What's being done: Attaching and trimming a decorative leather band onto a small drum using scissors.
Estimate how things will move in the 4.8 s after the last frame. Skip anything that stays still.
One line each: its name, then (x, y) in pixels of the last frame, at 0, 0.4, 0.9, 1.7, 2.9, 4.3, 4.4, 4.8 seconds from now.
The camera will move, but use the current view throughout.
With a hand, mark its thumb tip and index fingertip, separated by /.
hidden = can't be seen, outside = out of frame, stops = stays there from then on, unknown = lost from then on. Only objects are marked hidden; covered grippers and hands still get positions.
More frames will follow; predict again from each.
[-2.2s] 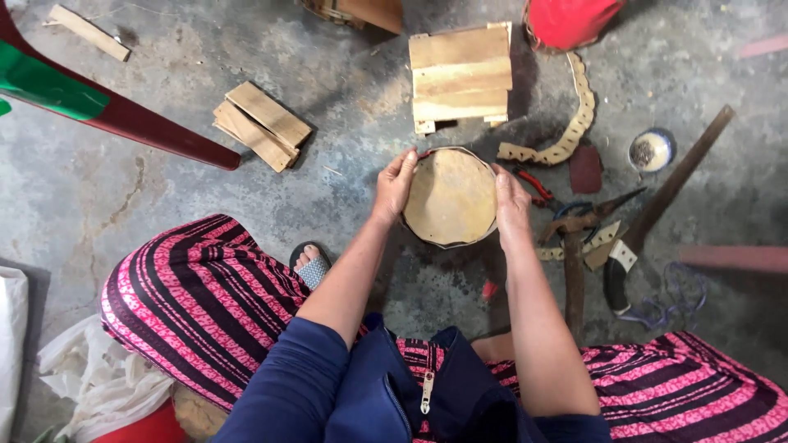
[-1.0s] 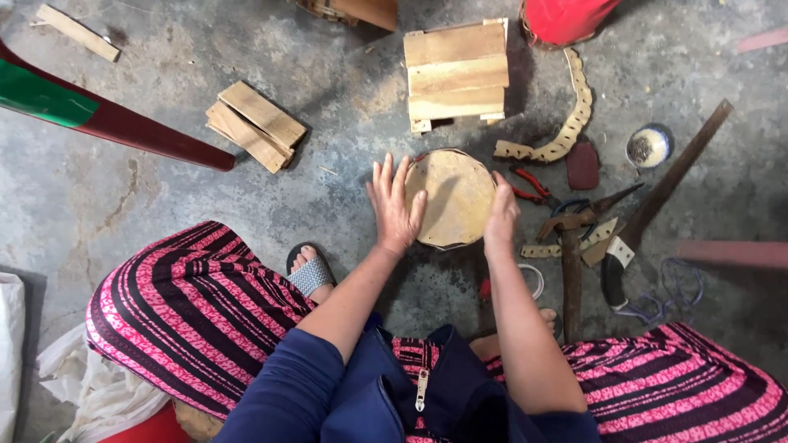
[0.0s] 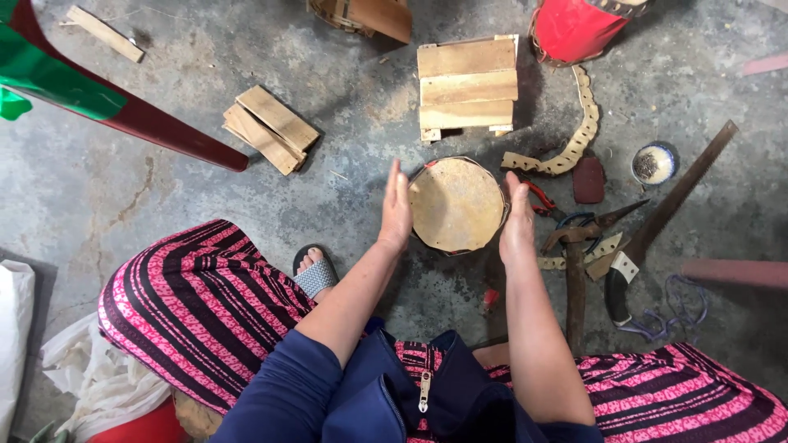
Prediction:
small red drum with an unbanded hide head: (457, 206) (454, 205) (454, 207) (451, 210) (486, 205) (450, 210) stops
left hand: (400, 175)/(398, 159) (419, 172)/(422, 173) (418, 172)/(422, 176) (390, 186)/(418, 205) (453, 215)/(438, 146) (406, 196)/(417, 173) (401, 183)/(410, 168) (414, 185)/(416, 166)
right hand: (527, 184)/(509, 172) (505, 189)/(498, 175) (505, 188)/(499, 175) (507, 199)/(490, 206) (559, 188)/(539, 181) (505, 199)/(495, 191) (499, 200)/(493, 192) (476, 211)/(493, 194)

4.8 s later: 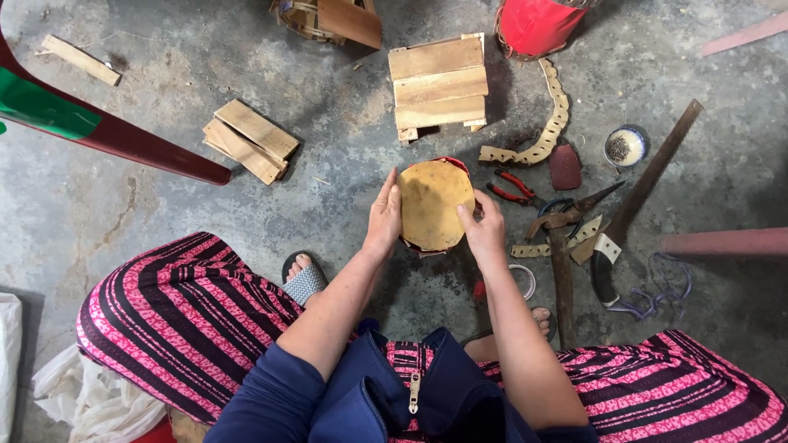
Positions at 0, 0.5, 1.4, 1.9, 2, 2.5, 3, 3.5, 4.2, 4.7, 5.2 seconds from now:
short tan perforated leather strip: (554, 128) (554, 128) (557, 79) (543, 179) (493, 202) (435, 237) (427, 250) (423, 246) (424, 242) (424, 245) (365, 306)
left hand: (395, 187)/(396, 169) (402, 186)/(391, 166) (372, 151)/(373, 136) (391, 145)/(386, 119) (388, 147)/(386, 118) (368, 181)/(367, 159) (371, 229)/(371, 218) (360, 204)/(370, 205) (384, 178)/(392, 171) (362, 191)/(364, 194) (325, 218)/(336, 217)
right hand: (459, 209)/(474, 191) (496, 190)/(498, 181) (529, 140)/(522, 138) (661, 165)/(673, 157) (622, 178)/(631, 168) (544, 194)/(542, 190) (496, 195)/(505, 197) (494, 188)/(499, 191) (480, 186)/(486, 183) (481, 190)/(492, 186) (492, 177)/(485, 173)

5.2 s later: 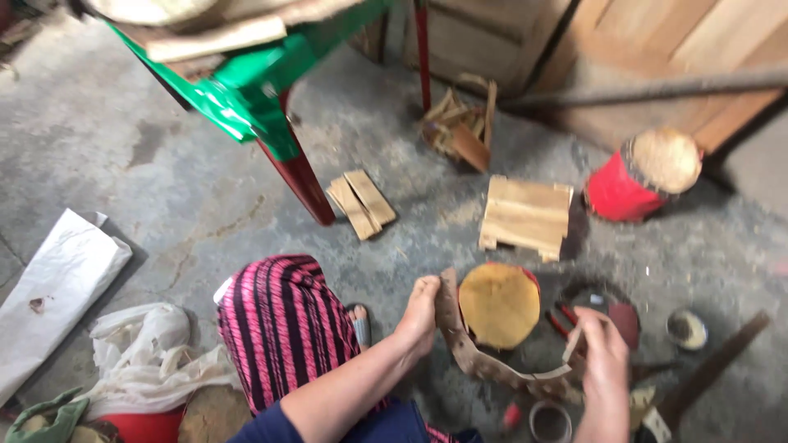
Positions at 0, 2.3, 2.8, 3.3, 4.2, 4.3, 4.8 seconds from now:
short tan perforated leather strip: (499, 373) hidden hidden (509, 259) (504, 176) stops

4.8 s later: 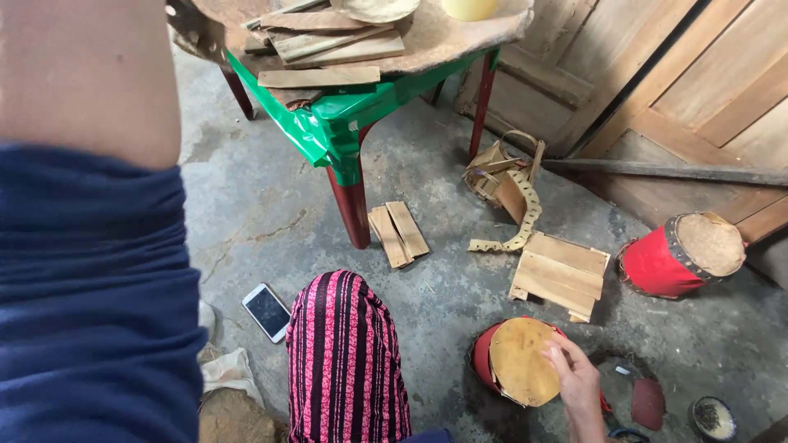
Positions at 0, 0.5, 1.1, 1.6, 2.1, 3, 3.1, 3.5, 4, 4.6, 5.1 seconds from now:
long dark perforated leather band: (197, 27) (457, 50) (555, 183) (497, 235) (528, 238) (516, 199) (506, 202) (523, 230) (508, 270) (480, 308) (467, 318)
left hand: (331, 125)/(324, 111) (454, 1)/outside (589, 67)/(588, 57) (494, 165)/(487, 148) (511, 187)/(505, 171) (541, 266)/(539, 261) (541, 270)/(534, 270) (485, 257)/(520, 224) (509, 271)/(505, 266) (476, 301)/(465, 302) (474, 332)/(485, 315)
right hand: (554, 352)/(553, 338) (572, 339)/(571, 325) (576, 347)/(578, 327) (499, 279)/(509, 262) (552, 256)/(549, 253) (532, 327)/(567, 299) (560, 343)/(572, 314) (619, 399)/(614, 372) (619, 412)/(611, 393) (568, 418)/(564, 408) (549, 409)/(550, 402)

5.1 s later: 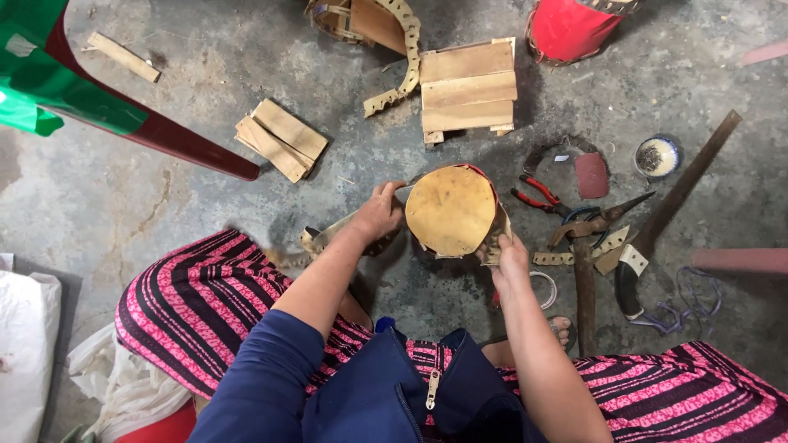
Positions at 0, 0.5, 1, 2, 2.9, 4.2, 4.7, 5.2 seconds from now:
long dark perforated leather band: (392, 197) (383, 206) (383, 203) (381, 202) (384, 96) (392, 27) (448, 26) outside
left hand: (399, 209)/(403, 185) (435, 252)/(403, 188) (433, 263)/(403, 194) (430, 248)/(403, 188) (334, 124)/(356, 103) (468, 175)/(464, 166) (462, 189)/(465, 148) (437, 119)/(429, 50)
right hand: (505, 234)/(506, 226) (505, 232)/(503, 225) (491, 235)/(492, 224) (462, 251)/(493, 221) (551, 189)/(534, 180) (452, 190)/(491, 153) (450, 195)/(497, 156) (553, 223)/(591, 229)

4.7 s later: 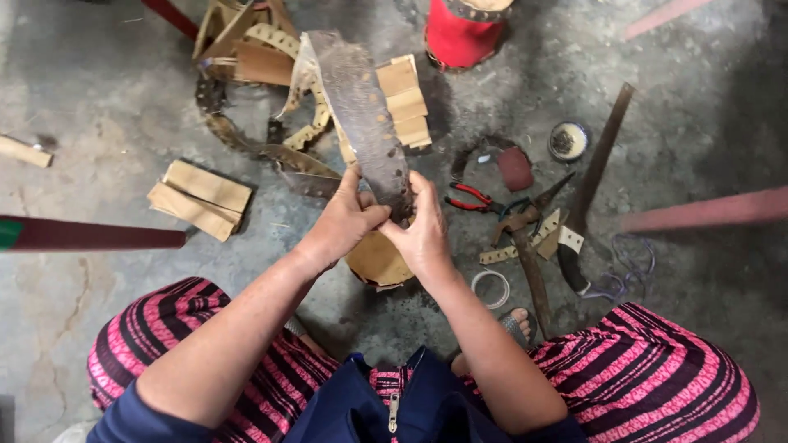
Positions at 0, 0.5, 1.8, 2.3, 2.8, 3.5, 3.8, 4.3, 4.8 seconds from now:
long dark perforated leather band: (323, 62) (271, 30) (246, 21) (258, 41) (211, 45) (238, 45) (261, 48) (284, 46) (300, 50)
large black-handled scissors: (537, 206) (537, 206) (537, 205) (533, 211) (582, 203) (567, 226) (575, 217) (550, 206) (551, 204)
wooden-handled hammer: (528, 258) (529, 255) (496, 268) stops
left hand: (383, 208)/(377, 168) (330, 152)/(302, 90) (319, 160)/(293, 105) (329, 159)/(305, 105) (315, 167)/(298, 104) (334, 169)/(322, 110) (346, 165)/(332, 108) (357, 165)/(346, 115) (377, 186)/(358, 136)
right hand: (374, 217)/(406, 170) (496, 211)/(532, 208) (510, 213)/(542, 219) (527, 212)/(529, 218) (563, 201)/(569, 188) (565, 209)/(560, 208) (550, 214)/(569, 198) (542, 218)/(534, 198) (534, 224)/(532, 194)

